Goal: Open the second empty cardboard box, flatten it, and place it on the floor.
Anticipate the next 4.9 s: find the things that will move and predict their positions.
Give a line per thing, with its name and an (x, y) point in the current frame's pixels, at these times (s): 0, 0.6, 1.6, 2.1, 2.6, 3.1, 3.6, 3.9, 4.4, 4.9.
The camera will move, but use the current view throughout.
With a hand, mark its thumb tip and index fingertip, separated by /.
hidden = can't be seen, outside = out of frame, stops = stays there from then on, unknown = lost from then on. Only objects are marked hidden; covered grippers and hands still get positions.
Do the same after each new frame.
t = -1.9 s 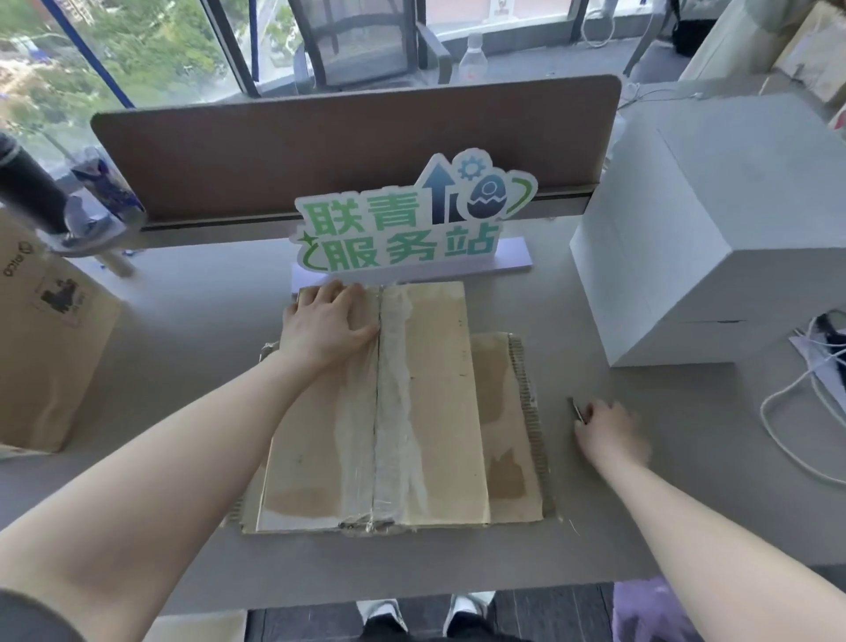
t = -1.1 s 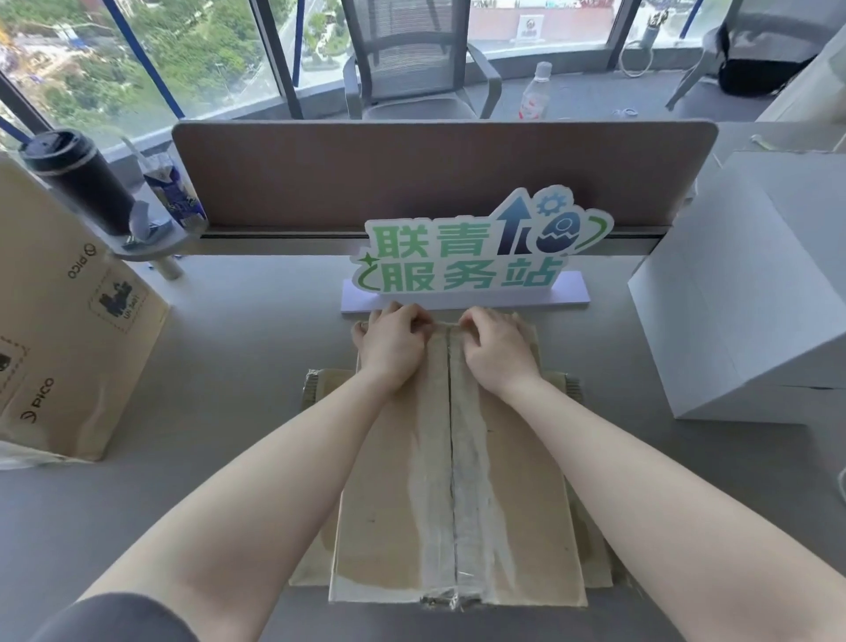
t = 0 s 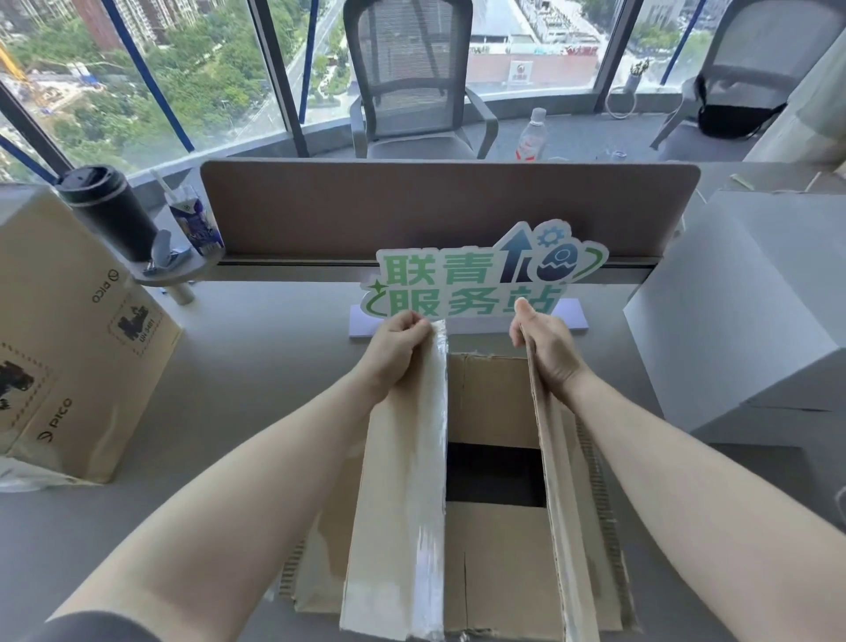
worn brown cardboard box with torn tape marks: (469, 490) (465, 494) (461, 504) (460, 496) (457, 497) (450, 509) (492, 638) (482, 606) (463, 557) (478, 606)
left hand: (433, 319)/(434, 334) (330, 375)/(363, 352) (407, 381)/(415, 349) (408, 358)/(414, 346) (411, 373)/(422, 361) (446, 492)/(405, 511) outside outside/(428, 637) outside/(428, 636) outside
right hand: (518, 301)/(518, 350) (601, 370)/(588, 363) (520, 380)/(538, 362) (496, 376)/(492, 344) (496, 384)/(483, 359) (484, 492)/(515, 535) outside outside outside outside

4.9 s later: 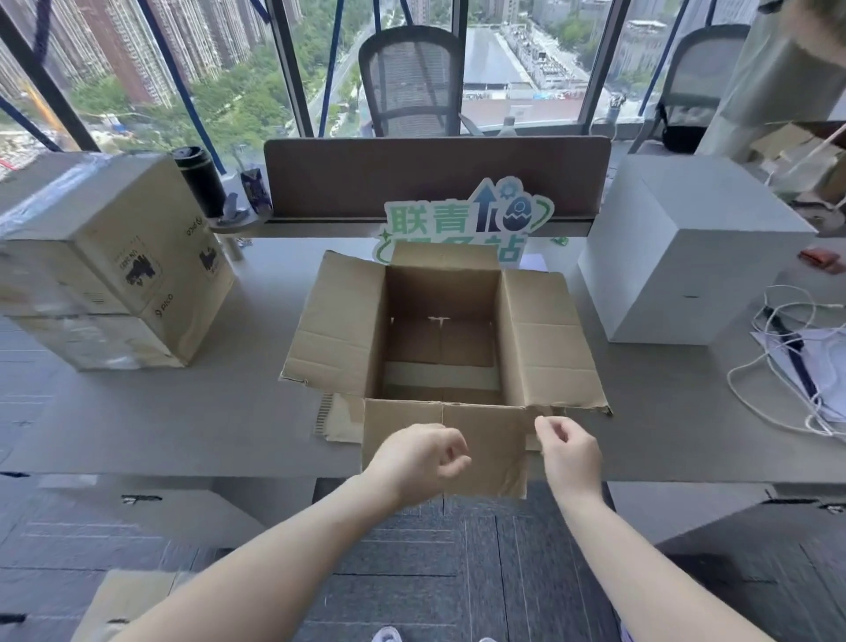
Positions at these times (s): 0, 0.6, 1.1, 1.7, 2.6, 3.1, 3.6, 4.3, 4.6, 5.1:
worn brown cardboard box with torn tape marks: (443, 355) (442, 354) (445, 337) (466, 314) (469, 270) (430, 313) (395, 355) (364, 363) (388, 370) (410, 374)
left hand: (467, 456)/(462, 456) (413, 441)/(413, 450) (386, 357)/(415, 349) (426, 269)/(463, 286) (418, 241)/(455, 238) (345, 317)/(361, 311) (290, 364)/(310, 362) (243, 371)/(264, 357) (275, 403)/(288, 387) (317, 400)/(311, 405)
right hand: (538, 420)/(532, 431) (520, 399)/(515, 393) (517, 359)/(521, 373) (508, 345)/(509, 350) (483, 345)/(456, 284) (414, 380)/(402, 341) (462, 374)/(494, 363) (464, 398)/(458, 402) (488, 396)/(483, 400) (507, 409)/(510, 414)

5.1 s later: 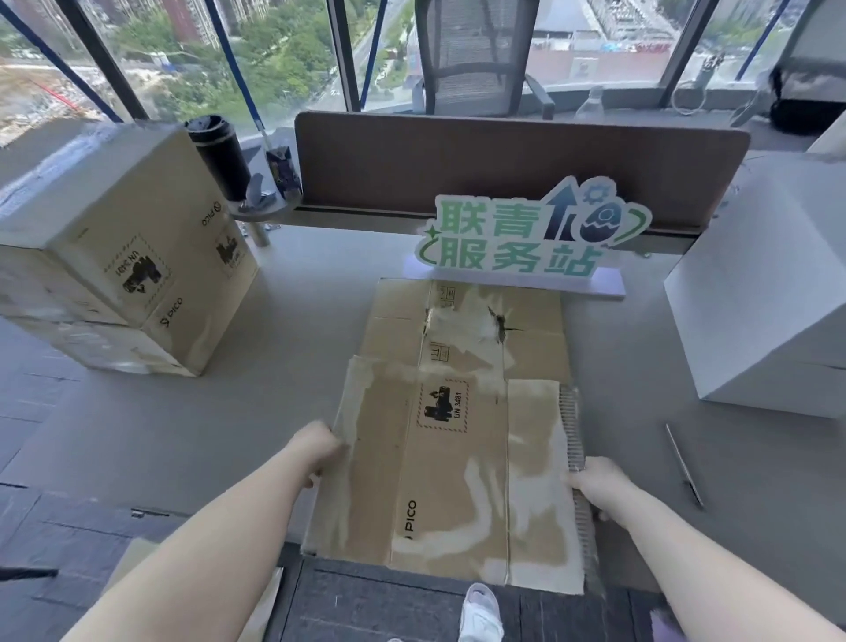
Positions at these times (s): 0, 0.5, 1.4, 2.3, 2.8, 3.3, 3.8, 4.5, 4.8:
worn brown cardboard box with torn tape marks: (453, 430) (468, 420) (466, 413) (468, 417) (468, 417) (466, 422) (469, 425) (462, 434) (448, 442)
left hand: (340, 447)/(333, 450) (388, 380)/(380, 366) (453, 344)/(438, 313) (465, 386)/(455, 352) (440, 451)/(433, 405) (428, 482)/(419, 432) (381, 375)/(353, 366) (377, 373)/(366, 385) (351, 383)/(340, 391)
right hand: (568, 482)/(570, 488) (561, 398)/(560, 396) (491, 354)/(503, 333) (484, 396)/(503, 369) (483, 466)/(505, 430) (486, 491)/(513, 453) (568, 392)/(596, 379) (562, 372)/(568, 395) (555, 370)/(561, 394)

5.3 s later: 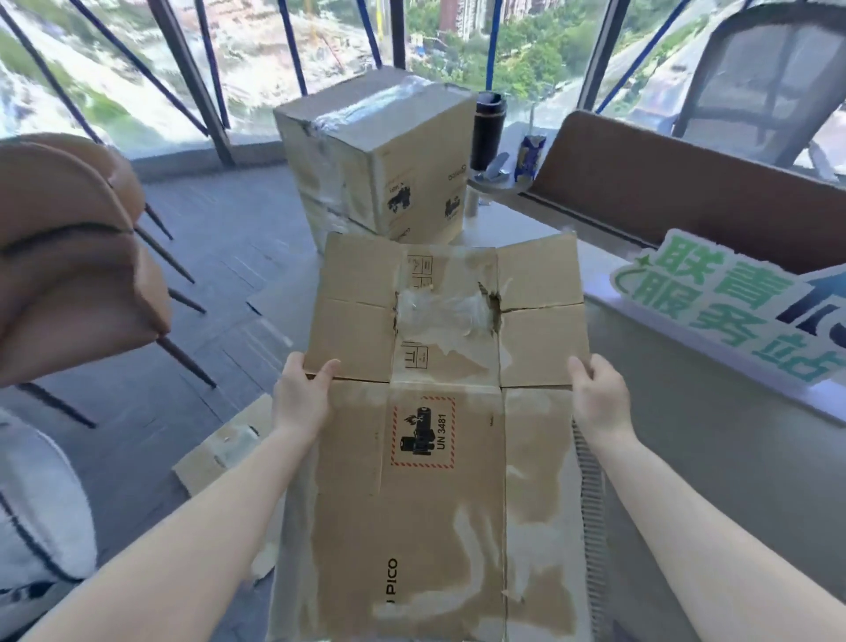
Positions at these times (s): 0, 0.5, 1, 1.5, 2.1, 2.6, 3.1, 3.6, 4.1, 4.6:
worn brown cardboard box with torn tape marks: (446, 430) (107, 483) (67, 461) (156, 461) (240, 480) (257, 489) (264, 477) (258, 482) (231, 476) (231, 476)
left hand: (333, 358)/(309, 357) outside outside (52, 499)/(51, 519) (175, 504)/(174, 515) (199, 508)/(199, 514) (203, 500)/(198, 506) (200, 506)/(192, 508) (190, 480)/(189, 476) (132, 405)/(140, 401)
right hand: (576, 360)/(576, 385) (230, 346)/(234, 368) (147, 332)/(156, 345) (201, 369)/(211, 378) (267, 414)/(273, 414) (283, 430)/(287, 430) (284, 417)/(290, 416) (276, 433)/(283, 423) (223, 461)/(223, 455) (178, 399)/(182, 393)

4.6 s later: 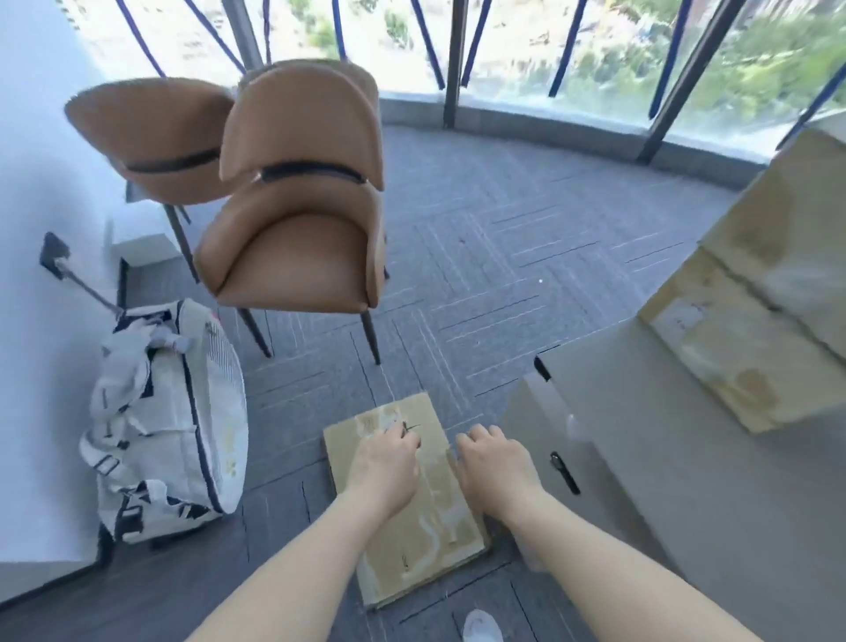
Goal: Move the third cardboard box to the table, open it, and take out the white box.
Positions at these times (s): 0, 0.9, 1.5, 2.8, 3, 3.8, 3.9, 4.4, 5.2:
brown cardboard box sealed with clear tape: (787, 232) (787, 232) (827, 250) outside outside outside outside outside outside
left hand: (413, 451)/(414, 442) outside outside outside outside outside outside outside outside
right hand: (464, 470)/(466, 459) outside outside unknown

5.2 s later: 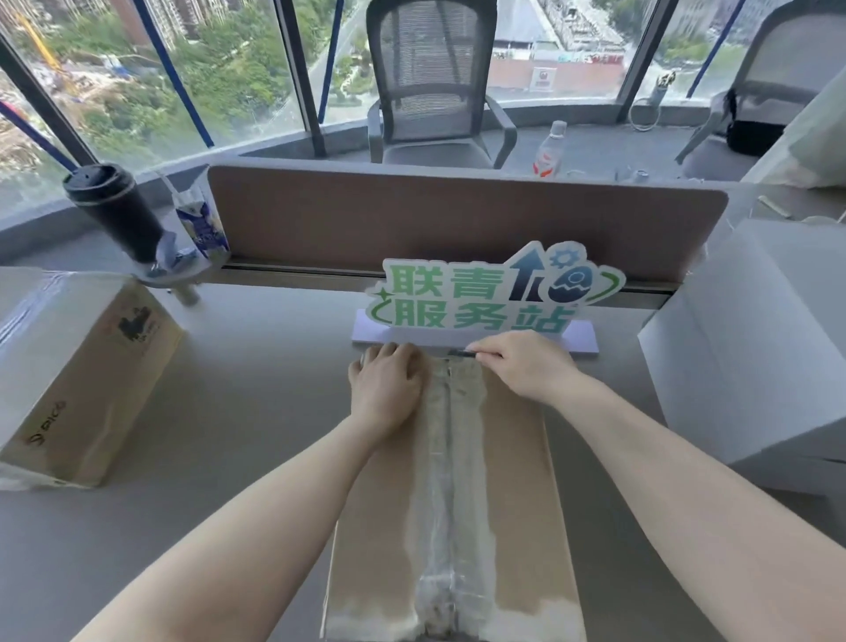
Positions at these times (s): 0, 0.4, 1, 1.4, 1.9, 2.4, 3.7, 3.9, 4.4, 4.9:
brown cardboard box sealed with clear tape: (452, 500) (451, 493) (447, 490) (445, 493) (441, 501) (448, 509) (438, 506) (438, 510) (435, 506) (431, 501)
slim metal utility knife: (463, 353) (428, 348) (449, 347) (486, 345) (482, 385) (402, 393) outside outside outside outside
left hand: (412, 367)/(413, 360) (410, 371)/(408, 366) (411, 371)/(409, 366) (413, 370)/(410, 364) (415, 419)/(408, 380) (418, 429)/(417, 386) (410, 512)/(405, 448) (408, 506)/(402, 444) stops
right hand: (480, 346)/(465, 348) (451, 346)/(437, 354) (466, 348)/(455, 359) (497, 341)/(487, 354) (490, 384)/(490, 399) (469, 396)/(454, 399) (460, 560)/(453, 540) (467, 601)/(457, 583) outside outside

